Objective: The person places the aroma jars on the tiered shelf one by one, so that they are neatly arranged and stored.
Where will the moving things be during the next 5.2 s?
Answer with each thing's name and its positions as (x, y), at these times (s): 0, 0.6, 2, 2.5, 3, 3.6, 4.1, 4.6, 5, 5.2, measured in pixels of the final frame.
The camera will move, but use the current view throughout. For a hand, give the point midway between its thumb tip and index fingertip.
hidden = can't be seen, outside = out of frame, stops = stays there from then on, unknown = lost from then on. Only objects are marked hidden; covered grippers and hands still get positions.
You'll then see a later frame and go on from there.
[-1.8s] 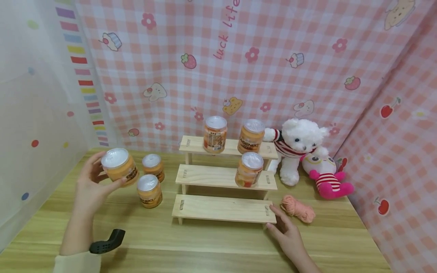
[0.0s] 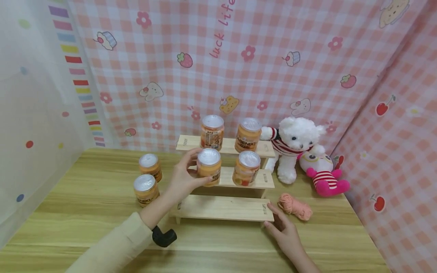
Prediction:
left hand: (207, 163) (209, 161) (176, 166) (150, 169) (143, 177) (148, 183) stops

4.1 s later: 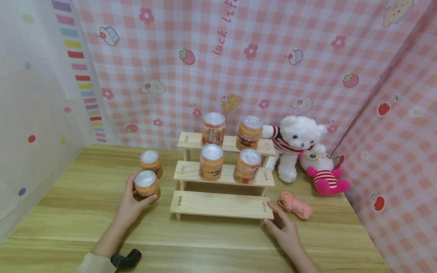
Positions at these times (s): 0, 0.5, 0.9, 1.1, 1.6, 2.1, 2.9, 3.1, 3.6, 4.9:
orange aroma jar with silver lid: (147, 187) (147, 187) (148, 185) (147, 184) (149, 181) (157, 180) (193, 191) (201, 192) (222, 196) (240, 197)
left hand: (150, 181) (149, 181) (150, 180) (150, 178) (151, 174) (161, 175) (194, 185) (202, 187) (222, 190) (240, 192)

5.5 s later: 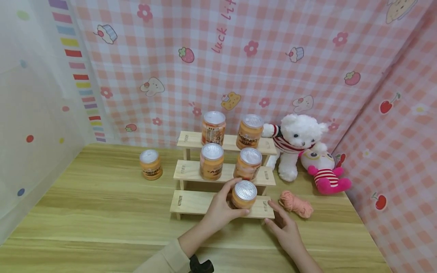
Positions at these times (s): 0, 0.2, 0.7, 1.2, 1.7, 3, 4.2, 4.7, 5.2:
left hand: (244, 192) (244, 191) (241, 189) (229, 183) (198, 163) (153, 153) (152, 161) stops

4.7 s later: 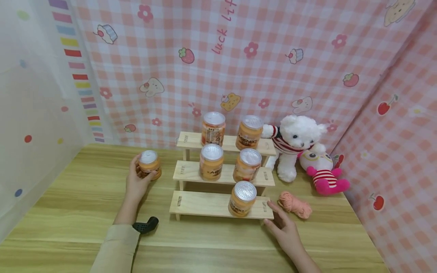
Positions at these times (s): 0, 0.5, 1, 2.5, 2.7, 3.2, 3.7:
orange aroma jar with silver lid: (150, 165) (149, 167) (147, 164) (184, 180) (193, 186) (207, 195) hidden
left hand: (151, 161) (150, 162) (148, 159) (182, 177) (191, 183) (205, 192) unknown

